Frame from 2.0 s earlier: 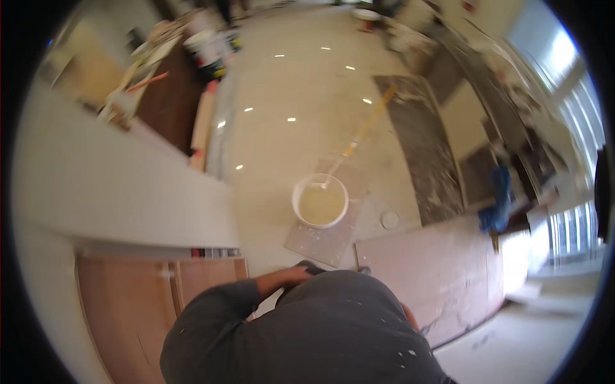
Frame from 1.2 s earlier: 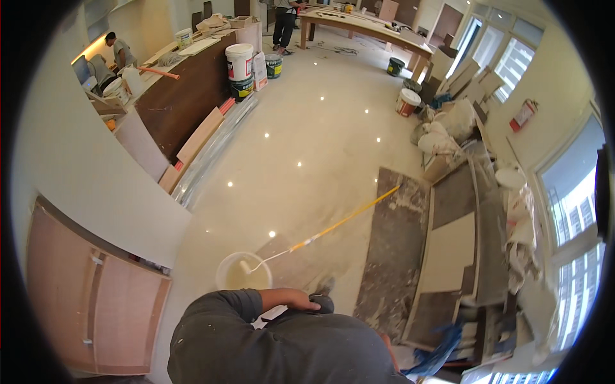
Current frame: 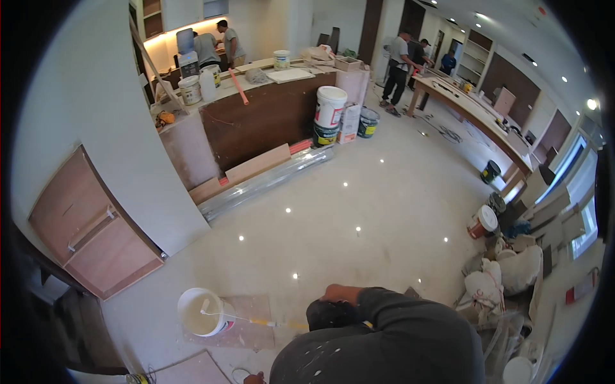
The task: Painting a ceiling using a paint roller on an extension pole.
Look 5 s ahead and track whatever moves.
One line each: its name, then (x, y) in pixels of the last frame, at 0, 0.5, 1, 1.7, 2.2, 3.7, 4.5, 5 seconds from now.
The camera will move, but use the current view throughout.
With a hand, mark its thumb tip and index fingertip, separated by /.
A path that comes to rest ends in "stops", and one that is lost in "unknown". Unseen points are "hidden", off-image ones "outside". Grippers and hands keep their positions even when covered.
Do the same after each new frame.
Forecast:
paint roller on yellow extension pole: (293, 326) (293, 326) (293, 326) (293, 325) (269, 335) (234, 371) (207, 376) (217, 379)
left hand: (262, 368)/(265, 369) (316, 372)/(318, 374) (313, 331)/(317, 337) (302, 322)/(306, 326) (288, 328)/(276, 334) outside outside outside
right hand: (321, 299)/(328, 299) (298, 281)/(300, 273) (345, 272)/(328, 270) (332, 266)/(307, 261) (285, 313)/(291, 311) (232, 350)/(234, 350) (224, 359)/(228, 360) (225, 358)/(229, 360)

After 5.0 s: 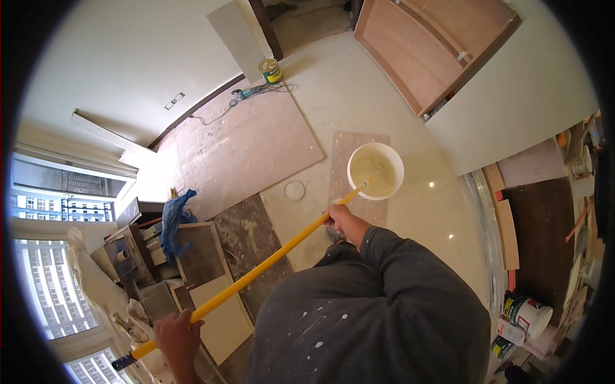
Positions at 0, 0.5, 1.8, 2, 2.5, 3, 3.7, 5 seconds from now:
paint roller on yellow extension pole: (307, 231) (301, 261) (312, 218) (318, 195) (329, 154) (320, 164) (315, 185) (310, 201)
left hand: (200, 323)/(188, 315) (213, 362)/(203, 358) (249, 310)/(241, 309) (245, 295)/(233, 291) (249, 219)/(235, 211) (212, 279)/(198, 278) (223, 293)/(210, 291) (214, 311)/(203, 309)
right hand: (324, 205)/(322, 209) (319, 229)/(316, 231) (327, 185)/(328, 184) (329, 175)/(329, 177) (340, 153)/(337, 155) (329, 161)/(328, 165) (332, 166)/(330, 170) (330, 172)/(330, 176)

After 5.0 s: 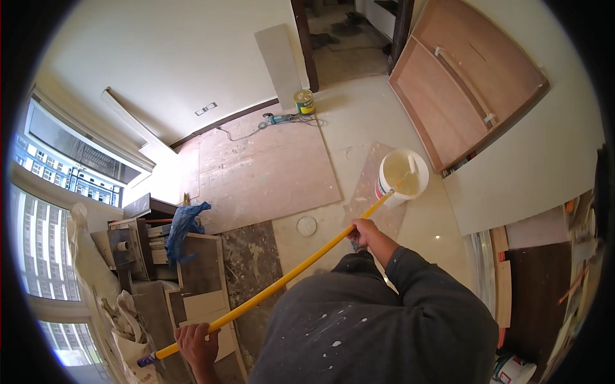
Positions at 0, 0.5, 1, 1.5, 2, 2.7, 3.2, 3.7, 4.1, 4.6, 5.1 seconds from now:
paint roller on yellow extension pole: (329, 246) (315, 251) (245, 132) hidden hidden hidden (72, 33) hidden hidden hidden hidden
left hand: (216, 329)/(207, 326) (180, 348)/(178, 346) (237, 346)/(239, 348) (208, 268)/(204, 268) (95, 220)/(97, 220) (79, 111)/(80, 116) (88, 68)/(91, 75) (77, 119)/(82, 122) (71, 210)/(71, 207) (78, 276)/(78, 268) (52, 185)/(58, 182)
right hand: (350, 218)/(348, 222) (333, 228)/(330, 229) (234, 122)/(240, 114) unknown

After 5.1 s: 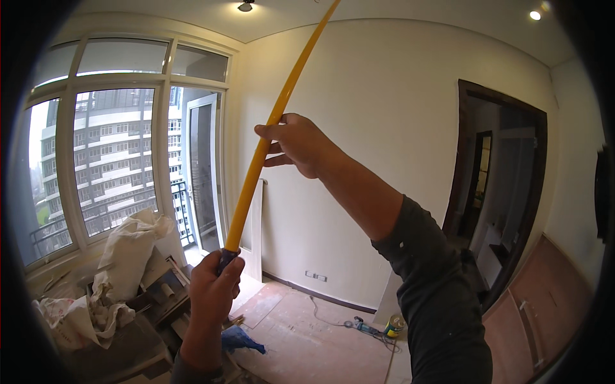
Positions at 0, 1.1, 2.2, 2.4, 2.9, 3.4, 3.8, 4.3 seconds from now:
paint roller on yellow extension pole: (273, 120) (321, 132) (196, 147) (202, 133) (253, 127) (294, 118) (302, 120) (270, 128)
left hand: (239, 256)/(239, 256) (307, 192)/(306, 200) (183, 334)/(186, 327) (183, 303)/(187, 300) (232, 217)/(233, 225) (280, 173)/(279, 183) (289, 171)/(288, 178) (246, 228)/(246, 228)
right hand: (257, 124)/(263, 128) (316, 117)/(317, 120) (164, 197)/(194, 175) (178, 158)/(200, 151) (249, 111)/(255, 116) (289, 102)/(294, 107) (298, 105)/(302, 109) (256, 139)/(264, 132)

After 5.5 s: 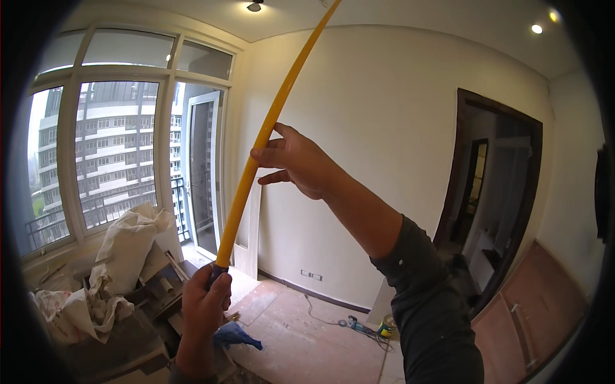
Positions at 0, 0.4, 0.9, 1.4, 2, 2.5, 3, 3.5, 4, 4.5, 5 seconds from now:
paint roller on yellow extension pole: (269, 123) (320, 119) (342, 131) (346, 136) (323, 134) (280, 140) (310, 123) (341, 129) (347, 131) (324, 135) (263, 182)
left hand: (226, 272)/(229, 271) (288, 208)/(288, 213) (327, 181)/(324, 188) (332, 190)/(331, 195) (293, 251)/(292, 248) (240, 318)/(242, 321) (268, 264)/(269, 266) (322, 194)/(320, 202) (334, 182)/(332, 190) (299, 239)/(299, 238) (236, 346)/(234, 342)
right hand: (252, 149)/(262, 130) (309, 121)/(308, 120) (337, 117)/(334, 121) (342, 124)/(339, 127) (306, 153)/(312, 143) (246, 206)/(274, 161) (289, 140)/(295, 134) (334, 114)/(332, 118) (339, 119)/(339, 122) (308, 152)/(316, 141) (247, 203)/(272, 176)

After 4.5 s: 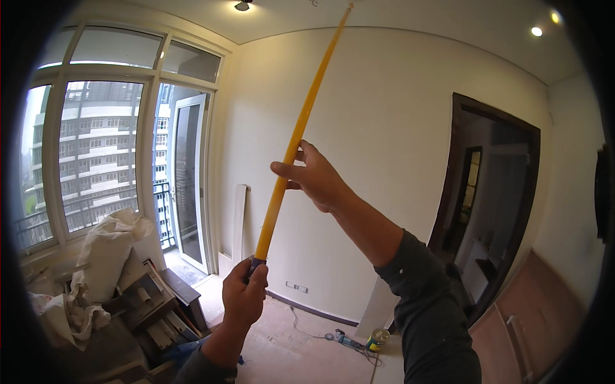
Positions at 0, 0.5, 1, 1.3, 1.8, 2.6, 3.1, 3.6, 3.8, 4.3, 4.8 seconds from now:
paint roller on yellow extension pole: (295, 140) (216, 198) (281, 325) (299, 358) (327, 339) (330, 342) (292, 379) outside outside outside outside
left hand: (263, 265)/(265, 262) (198, 373)/(197, 368) unknown
right hand: (272, 161)/(287, 147) (187, 225)/(227, 190) (269, 335)/(269, 330) (294, 346)/(294, 346) (317, 337)/(316, 340) (319, 333)/(318, 337) (297, 367)/(293, 370) outside outside outside outside

